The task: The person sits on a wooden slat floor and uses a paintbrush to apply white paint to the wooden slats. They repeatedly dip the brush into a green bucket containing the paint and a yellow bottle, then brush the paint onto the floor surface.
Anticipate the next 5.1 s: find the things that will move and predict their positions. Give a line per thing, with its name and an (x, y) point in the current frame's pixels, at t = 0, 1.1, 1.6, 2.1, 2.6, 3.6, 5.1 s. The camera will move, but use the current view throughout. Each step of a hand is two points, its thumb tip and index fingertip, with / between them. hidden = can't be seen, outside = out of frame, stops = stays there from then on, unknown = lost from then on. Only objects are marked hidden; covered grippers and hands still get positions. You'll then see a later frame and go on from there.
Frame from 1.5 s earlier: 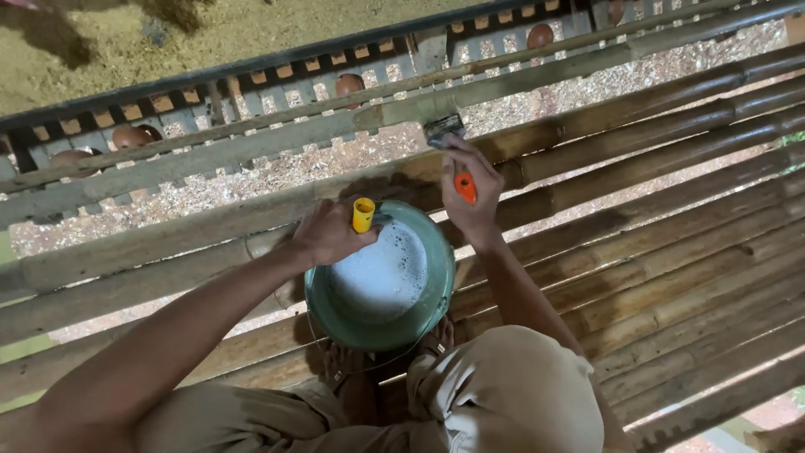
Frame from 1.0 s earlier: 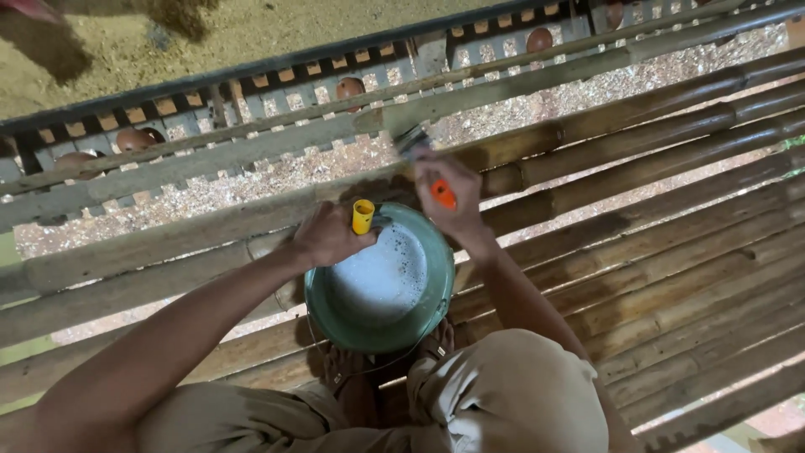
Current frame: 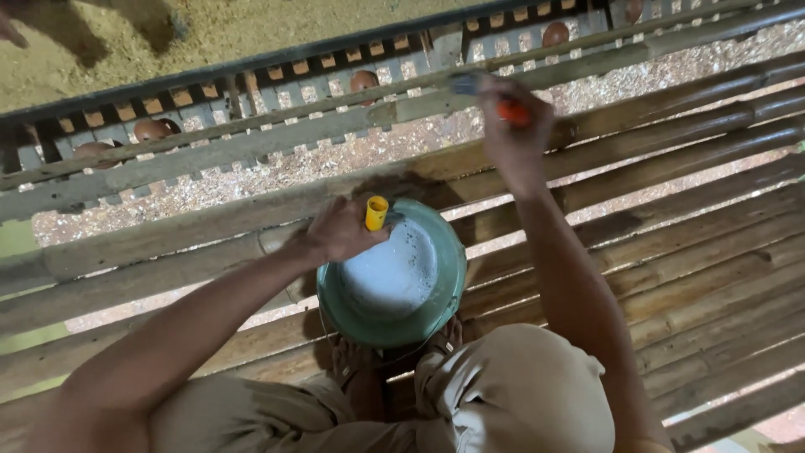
paintbrush with orange handle: (485, 96) (467, 80) (495, 77) (506, 88) (492, 97) (439, 109) (514, 108)
right hand: (486, 87)/(478, 91) (474, 73)/(456, 93) (506, 49)/(492, 68) (519, 76)/(496, 85) (517, 82)/(493, 88) (456, 98)/(438, 106) (527, 95)/(518, 115)

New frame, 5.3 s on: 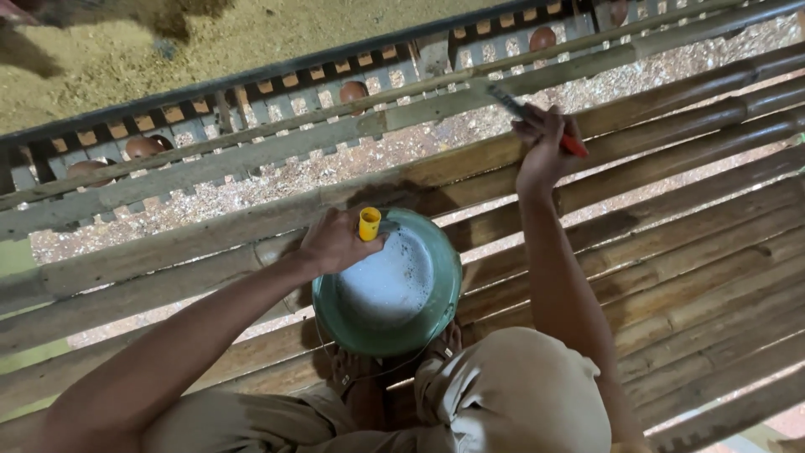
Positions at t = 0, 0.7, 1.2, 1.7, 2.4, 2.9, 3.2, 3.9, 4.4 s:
paintbrush with orange handle: (533, 121) (442, 141) (434, 145) (405, 148) (421, 147) (397, 155) (406, 164) (429, 273) (445, 275)
right hand: (556, 109)/(543, 122) (440, 147)/(439, 147) (432, 152)/(426, 152) (401, 154)/(396, 156) (419, 153)/(412, 156) (395, 165)/(391, 165) (405, 172)/(404, 174) (426, 294)/(430, 286) (440, 288)/(440, 285)

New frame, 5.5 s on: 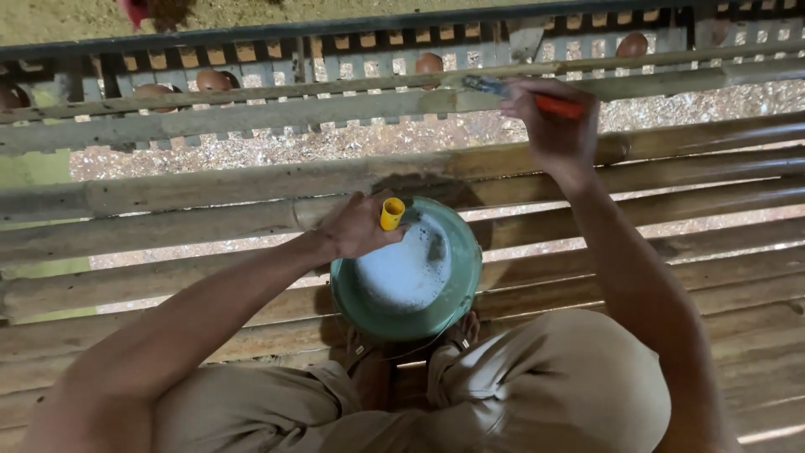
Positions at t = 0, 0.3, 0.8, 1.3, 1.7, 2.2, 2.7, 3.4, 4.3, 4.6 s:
paintbrush with orange handle: (516, 93) (471, 85) (492, 71) (475, 71) (467, 75) (439, 93) (412, 108) (469, 70) (425, 126) (401, 129)
tool with yellow tube handle: (391, 214) (391, 211) (393, 212) (391, 209) (405, 193) (411, 183) (411, 189) (414, 197) stops
left hand: (411, 230)/(394, 217) (410, 227)/(391, 213) (410, 228)/(391, 214) (412, 226)/(394, 210) (421, 211)/(411, 199) (417, 205)/(408, 190) (420, 206)/(413, 195) (425, 218)/(414, 202) (420, 221)/(411, 205) (421, 212)/(413, 196)
right hand: (514, 87)/(509, 85) (468, 85)/(464, 83) (494, 67)/(489, 81) (472, 62)/(469, 69) (456, 75)/(460, 83) (434, 106)/(429, 98) (420, 118)/(404, 115) (474, 61)/(469, 75) (433, 140)/(422, 134) (412, 145)/(396, 139)

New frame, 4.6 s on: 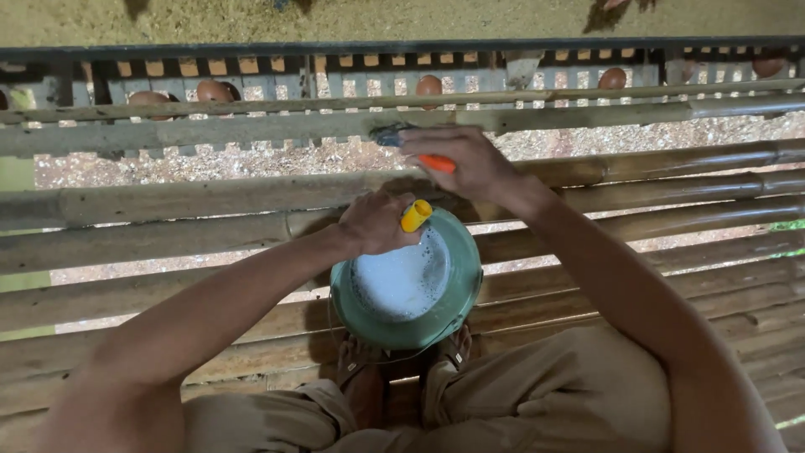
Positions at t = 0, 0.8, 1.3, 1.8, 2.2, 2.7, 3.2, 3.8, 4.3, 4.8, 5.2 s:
paintbrush with orange handle: (407, 147) (392, 139) (428, 143) (439, 146) (463, 145) (491, 150) (464, 155) (447, 149) (438, 151) (485, 165) (498, 155)
left hand: (421, 227)/(412, 211) (421, 231)/(410, 213) (423, 231)/(411, 213) (424, 229)/(411, 213) (423, 230)/(410, 214) (424, 233)/(412, 215) (417, 242)/(402, 227) (417, 240)/(401, 226) (421, 237)/(403, 223) stops
right hand: (417, 163)/(402, 156) (412, 162)/(382, 149) (424, 163)/(414, 155) (433, 167)/(430, 160) (467, 172)/(459, 162) (491, 170)/(486, 163) (462, 172)/(458, 168) (449, 173)/(440, 168) (436, 172)/(429, 167) (484, 181)/(477, 178) (491, 165)/(487, 160)

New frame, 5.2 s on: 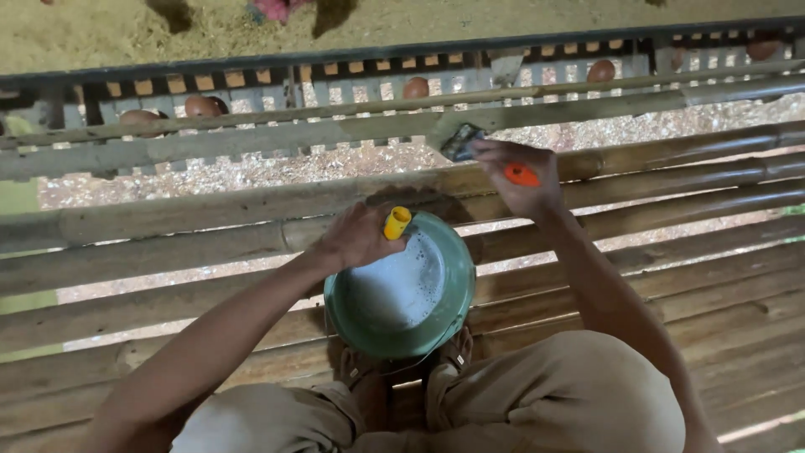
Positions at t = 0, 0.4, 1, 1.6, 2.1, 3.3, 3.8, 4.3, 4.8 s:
paintbrush with orange handle: (484, 155) (420, 114) (362, 125) (412, 97) (426, 101) (446, 256) (438, 253) (415, 276) (424, 308)
green bucket: (399, 286) (391, 286) (389, 286) (389, 288) (388, 287) (390, 286) (382, 287) (369, 291) (361, 289)
tool with yellow tube handle: (396, 223) (382, 224) (375, 223) (375, 227) (375, 224) (372, 225) (356, 234) stops
left hand: (410, 240)/(398, 224) (396, 242)/(386, 227) (395, 239)/(376, 229) (395, 241)/(377, 228) (394, 239)/(376, 230) (390, 241)/(374, 231) (373, 247)/(360, 239) (364, 254)/(354, 242) (359, 255)/(356, 239)
right hand: (478, 165)/(473, 160) (413, 115)/(408, 118) (348, 130)/(347, 122) (413, 79)/(407, 80) (418, 74)/(416, 91) (450, 269)/(451, 269) (437, 264)/(437, 264) (405, 283)/(400, 278) (415, 317)/(416, 301)

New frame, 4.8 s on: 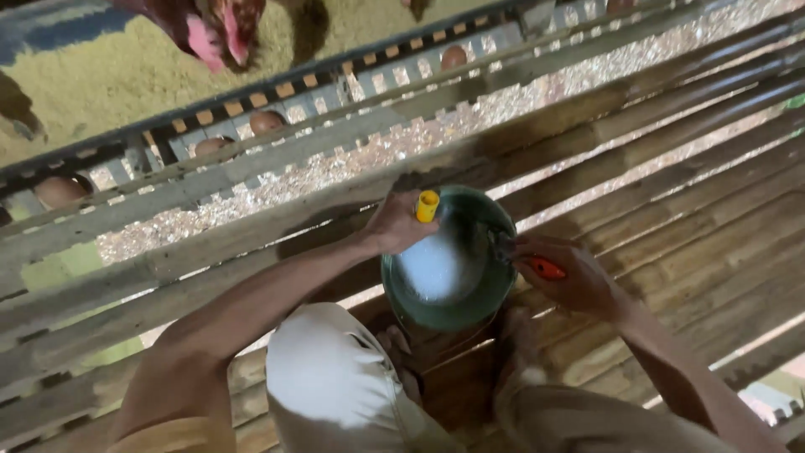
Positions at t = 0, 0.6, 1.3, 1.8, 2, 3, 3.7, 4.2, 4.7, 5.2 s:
paintbrush with orange handle: (521, 257) (500, 265) (573, 237) (579, 223) (508, 249) (524, 234) (527, 239) (508, 246) (529, 197) (512, 211)
green bucket: (449, 258) (429, 267) (441, 262) (438, 265) (434, 268) (443, 270) (445, 268) (442, 268) (432, 266) (429, 264)
tool with yellow tube handle: (426, 206) (390, 221) (443, 199) (447, 205) (443, 209) (474, 216) (475, 216) (470, 213) (443, 206) (421, 201)
left hand: (440, 227)/(431, 214) (413, 242)/(396, 240) (454, 217)/(442, 206) (459, 223)/(445, 214) (456, 226)/(441, 215) (489, 235)/(462, 221) (489, 235)/(458, 222) (484, 233)/(450, 223) (460, 229)/(444, 216) (445, 219)/(425, 210)
right hand: (515, 267)/(511, 253) (501, 282)/(493, 269) (574, 243)/(574, 235) (577, 234)/(576, 222) (507, 265)/(504, 258) (525, 251)/(511, 231) (532, 255)/(530, 244) (503, 249)/(500, 244) (529, 193)/(544, 203) (504, 208)/(511, 211)

